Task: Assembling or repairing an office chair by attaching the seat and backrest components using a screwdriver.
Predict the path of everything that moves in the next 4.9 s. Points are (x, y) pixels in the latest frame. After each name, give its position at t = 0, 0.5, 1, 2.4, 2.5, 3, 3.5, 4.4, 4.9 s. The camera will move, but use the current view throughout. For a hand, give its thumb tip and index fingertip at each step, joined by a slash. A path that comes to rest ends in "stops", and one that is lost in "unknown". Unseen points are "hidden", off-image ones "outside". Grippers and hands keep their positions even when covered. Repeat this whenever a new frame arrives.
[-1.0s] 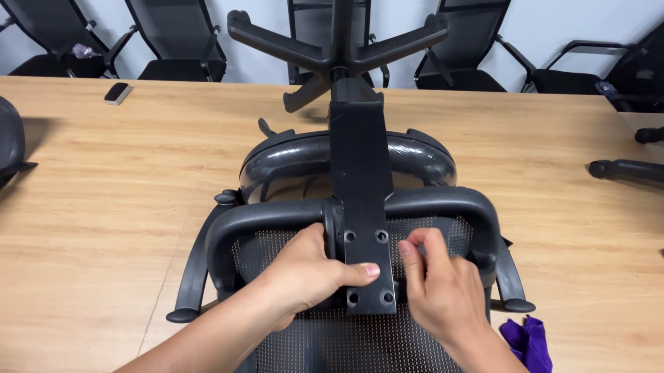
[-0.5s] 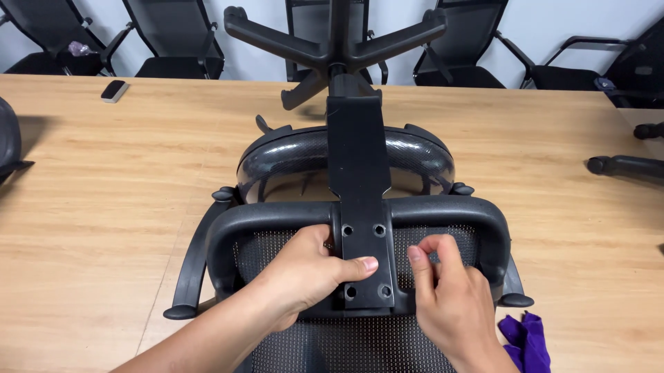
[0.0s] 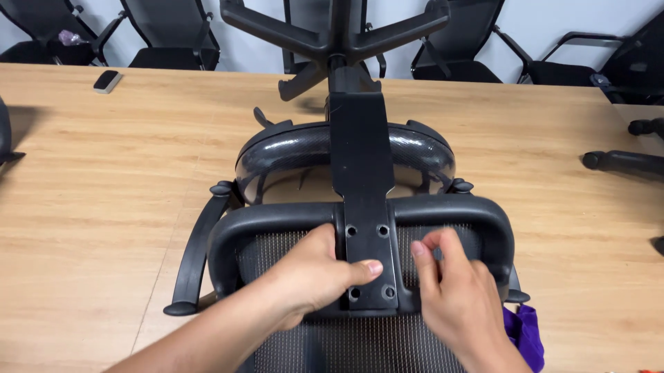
right hand: (417, 245)/(427, 248) (414, 238)/(425, 246) (408, 242)/(423, 248) (405, 303)/(387, 288) (402, 304)/(386, 288) (407, 313)/(387, 297) (378, 314)/(398, 291) (374, 311)/(392, 281) (376, 306)/(390, 287)

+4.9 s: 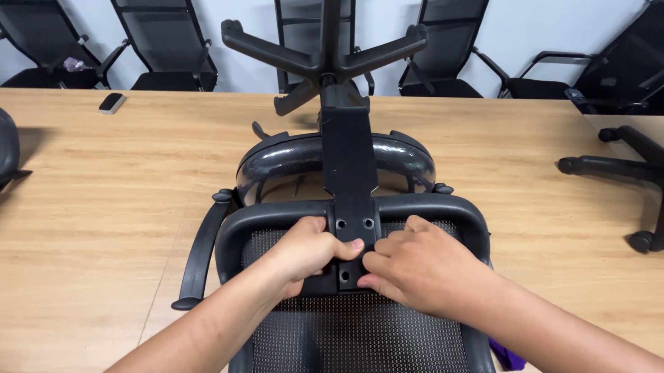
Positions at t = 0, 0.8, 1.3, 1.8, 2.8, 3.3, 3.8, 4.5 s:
left hand: (361, 245)/(362, 241) (361, 241)/(362, 242) (357, 239)/(359, 239) (358, 241)/(360, 240) (356, 219)/(362, 243) (357, 221)/(361, 240) (345, 230)/(346, 261) (345, 221)/(345, 271)
right hand: (366, 287)/(378, 271) (391, 286)/(386, 276) (384, 312)/(393, 269) (379, 277)/(400, 285) (364, 280)/(389, 273) (388, 305)/(395, 269) (384, 292)/(389, 269) (366, 237)/(367, 252)

